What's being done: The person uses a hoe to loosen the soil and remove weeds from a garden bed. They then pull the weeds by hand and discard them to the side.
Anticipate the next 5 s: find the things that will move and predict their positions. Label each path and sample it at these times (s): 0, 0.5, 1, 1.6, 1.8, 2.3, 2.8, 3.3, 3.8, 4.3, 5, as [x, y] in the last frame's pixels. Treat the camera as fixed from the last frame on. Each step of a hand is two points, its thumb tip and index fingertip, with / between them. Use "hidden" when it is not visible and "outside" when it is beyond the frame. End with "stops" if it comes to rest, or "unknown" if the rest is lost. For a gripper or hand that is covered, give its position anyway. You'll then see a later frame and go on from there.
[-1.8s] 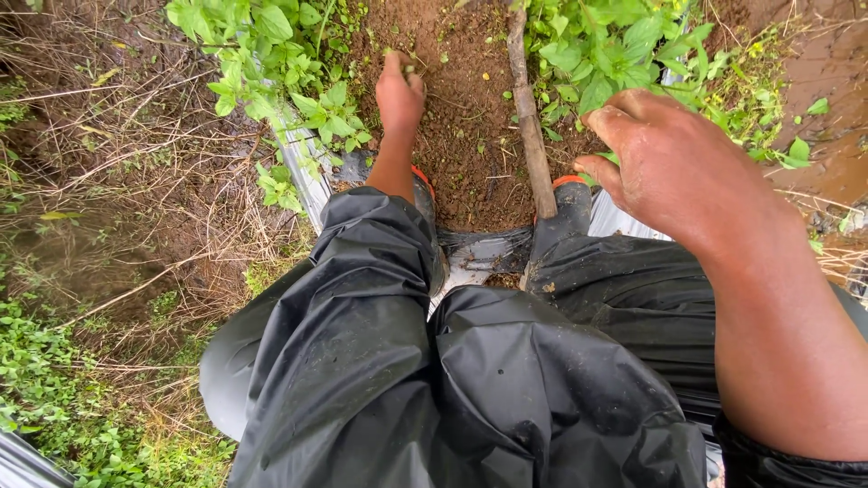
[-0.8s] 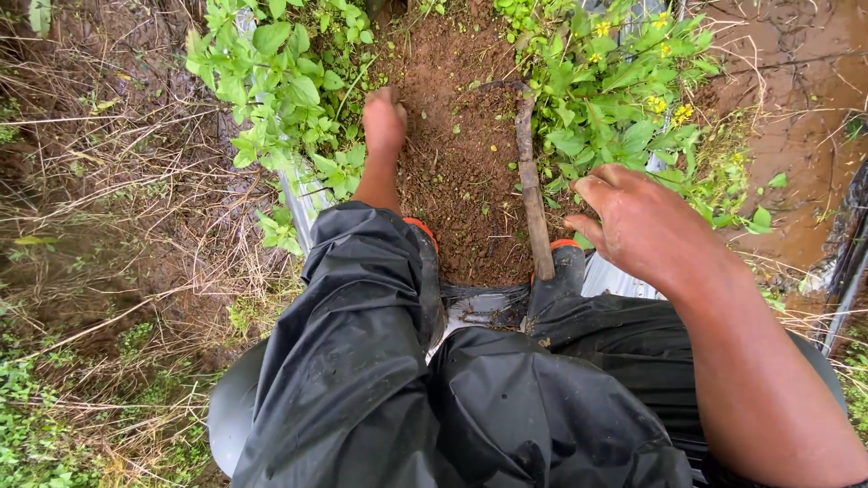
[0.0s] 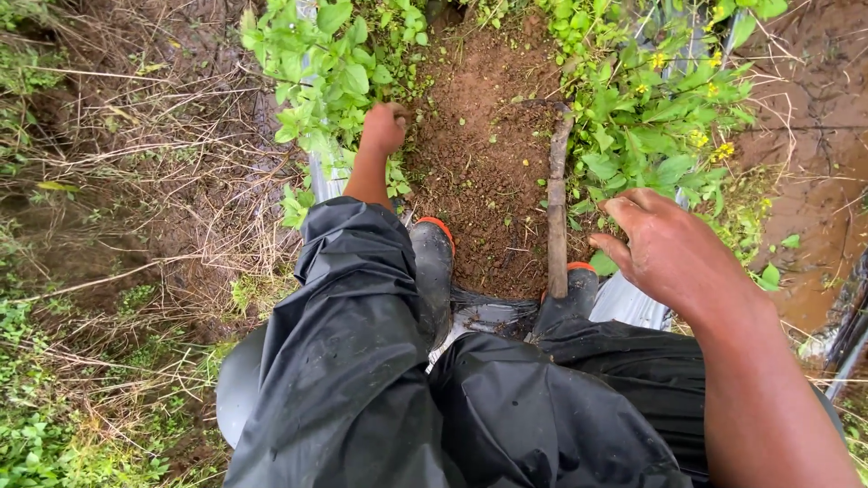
left hand: [398, 119]/[410, 117] [413, 127]/[416, 129] [390, 147]/[412, 130] [419, 153]/[423, 124] [405, 156]/[417, 123] [403, 158]/[412, 143] [380, 140]/[390, 129] [407, 169]/[388, 134] [384, 153]/[389, 150] [379, 161]/[388, 155] [412, 152]/[392, 146]
right hand: [594, 242]/[606, 211] [587, 246]/[603, 221] [585, 249]/[597, 216] [584, 251]/[598, 223] [584, 251]/[598, 223] [583, 252]/[596, 224] [582, 253]/[592, 218] [577, 251]/[590, 217] [572, 251]/[586, 217] [573, 251]/[584, 221] [550, 231]/[594, 219]

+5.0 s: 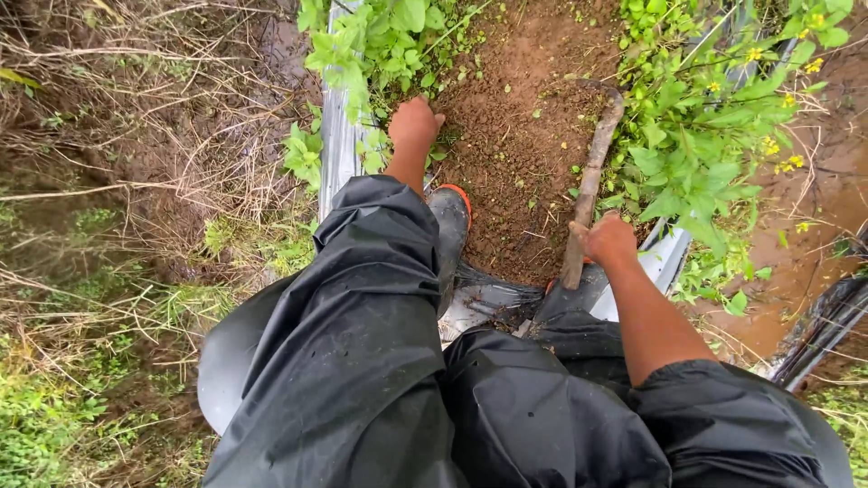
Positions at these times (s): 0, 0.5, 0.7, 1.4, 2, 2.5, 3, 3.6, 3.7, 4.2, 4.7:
hand hoe with wooden handle: [591, 176] [591, 176] [529, 149] [492, 131] [483, 136] [467, 173] [504, 142] [525, 138] [534, 137] [573, 134] [564, 125]
muddy clod of soil: hidden hidden hidden hidden hidden hidden hidden hidden hidden [400, 107] [388, 94]
left hand: [443, 116]/[422, 105] [422, 123]/[425, 110] [422, 134]/[421, 122] [424, 136]/[417, 124] [428, 137]/[416, 127] [424, 140]/[418, 125] [439, 139]/[415, 120] [431, 136]/[421, 121] [426, 135]/[418, 118] [411, 125]/[402, 104] [397, 106]/[389, 84]
right hand: [569, 224]/[612, 220] [559, 219]/[575, 202] [523, 200]/[532, 191] [490, 177]/[501, 165] [487, 186]/[504, 163] [479, 215]/[490, 189] [512, 187]/[519, 171] [532, 190]/[545, 160] [535, 187]/[549, 161] [558, 182]/[578, 158] [556, 178]/[561, 162]

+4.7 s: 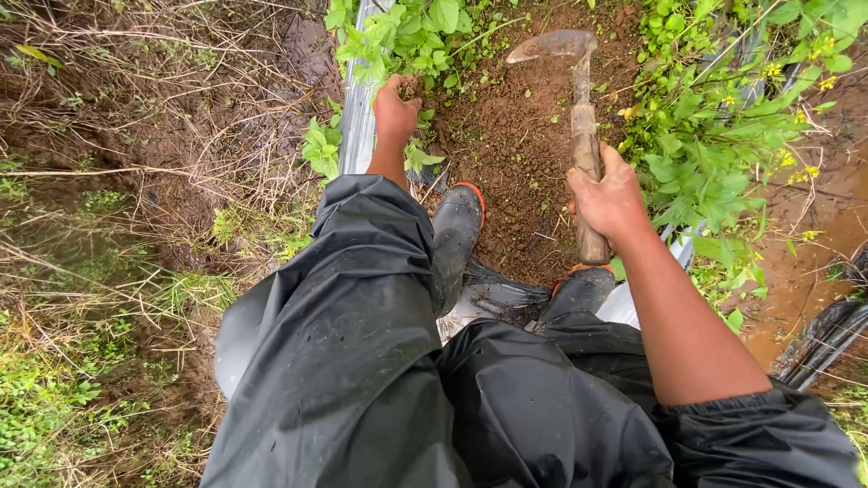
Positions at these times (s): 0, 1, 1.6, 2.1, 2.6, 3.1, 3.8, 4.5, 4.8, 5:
hand hoe with wooden handle: [583, 125] [609, 156] [541, 186] [432, 206] [522, 220] [554, 124] [509, 67] [490, 48] [473, 51] [486, 41]
muddy clod of soil: [410, 89] hidden [254, 143] [234, 203] hidden hidden hidden hidden hidden hidden
bunch of leafy green weeds: [418, 30] [418, 30] [418, 30] [418, 30] [418, 30] [418, 30] [410, 38] stops
left hand: [418, 102]/[411, 80] [389, 33]/outside [255, 155]/[275, 145] [244, 219]/[225, 189] [201, 262]/[252, 217] [410, 131]/[422, 125] [375, 62]/[374, 73] [386, 68]/[382, 82] stops
right hand: [574, 174]/[578, 160] [603, 244]/[632, 183] [550, 267]/[572, 204] [456, 293]/[475, 214] [534, 302]/[556, 228] [551, 175]/[574, 145] [504, 111]/[516, 96] [472, 95]/[489, 82] [464, 93]/[472, 83] [463, 87]/[488, 69]

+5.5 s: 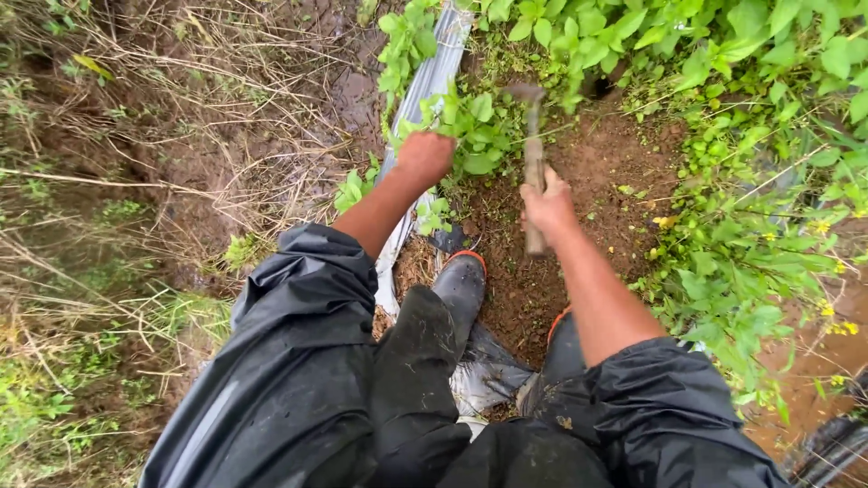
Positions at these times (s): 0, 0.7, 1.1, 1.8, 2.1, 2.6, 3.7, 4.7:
hand hoe with wooden handle: [534, 155] [520, 186] [522, 224] [520, 261] [555, 224] [513, 151] [541, 153] [515, 152]
bunch of leafy green weeds: [467, 130] [458, 151] [456, 172] [460, 204] [450, 166] [417, 133] [442, 167] [447, 165]
left hand: [440, 151]/[438, 158] [445, 176]/[440, 186] [432, 221]/[430, 226] [482, 254]/[457, 212] [446, 214]/[448, 216] [438, 156]/[427, 153] [427, 215]/[433, 211] [428, 169]/[430, 175]
right hand: [526, 188]/[536, 170] [515, 228]/[522, 214] [522, 266]/[535, 245] [515, 304]/[525, 287] [545, 271]/[557, 251] [508, 198]/[508, 181] [527, 189]/[536, 179] [505, 192]/[519, 175]

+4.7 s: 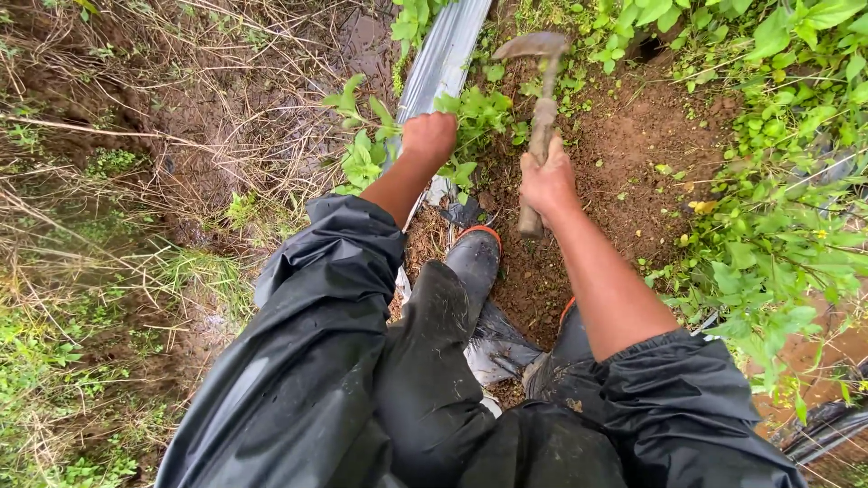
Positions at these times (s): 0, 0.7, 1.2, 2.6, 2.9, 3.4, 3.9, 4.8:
hand hoe with wooden handle: [544, 117] [523, 152] [586, 248] [773, 389] [759, 397] [765, 393] [843, 435] outside
bunch of leafy green weeds: [464, 125] [461, 141] [485, 171] [568, 279] [567, 218] [583, 206] [634, 317] outside
left hand: [443, 129]/[444, 136] [441, 151]/[437, 162] [462, 203]/[457, 212] [537, 286]/[549, 294] [550, 250]/[552, 223] [576, 230]/[568, 199] [675, 377]/[609, 272] outside
right hand: [529, 162]/[546, 142] [533, 194]/[539, 173] [616, 298]/[616, 266] [755, 454]/[745, 396] [741, 470]/[743, 412] [726, 455]/[743, 401] outside/[798, 435] outside

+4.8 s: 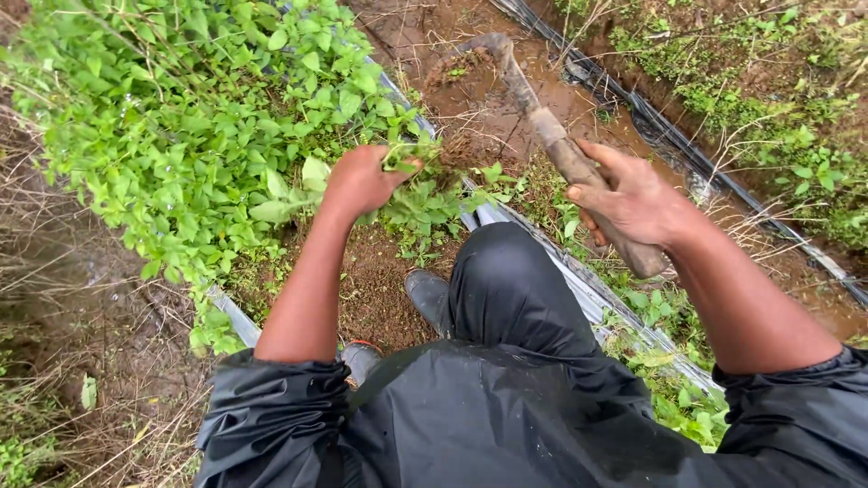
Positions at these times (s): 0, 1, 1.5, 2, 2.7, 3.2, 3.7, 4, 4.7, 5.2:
hand hoe with wooden handle: [551, 133] [503, 128] [330, 155] [247, 264] [234, 398] [244, 389] [239, 401] [233, 405] [215, 393] [231, 399]
bunch of leafy green weeds: [393, 169] [352, 189] [222, 297] [187, 417] [199, 472] outside [215, 468] [227, 465] outside outside
left hand: [406, 174]/[396, 168] [332, 212]/[347, 195] [260, 277]/[231, 291] [218, 363]/[207, 367] [215, 430]/[205, 435] [175, 449]/[177, 452] [207, 434]/[202, 433] [218, 432]/[212, 431] [217, 451]/[225, 446] [216, 450]/[221, 447]
right hand: [576, 193]/[577, 146] [537, 198]/[536, 140] [387, 204]/[374, 158] [294, 278]/[293, 259] [287, 390]/[263, 366] [294, 377]/[271, 358] [294, 389]/[269, 370] [285, 404]/[267, 379] [271, 407]/[259, 389] [276, 412]/[274, 399]

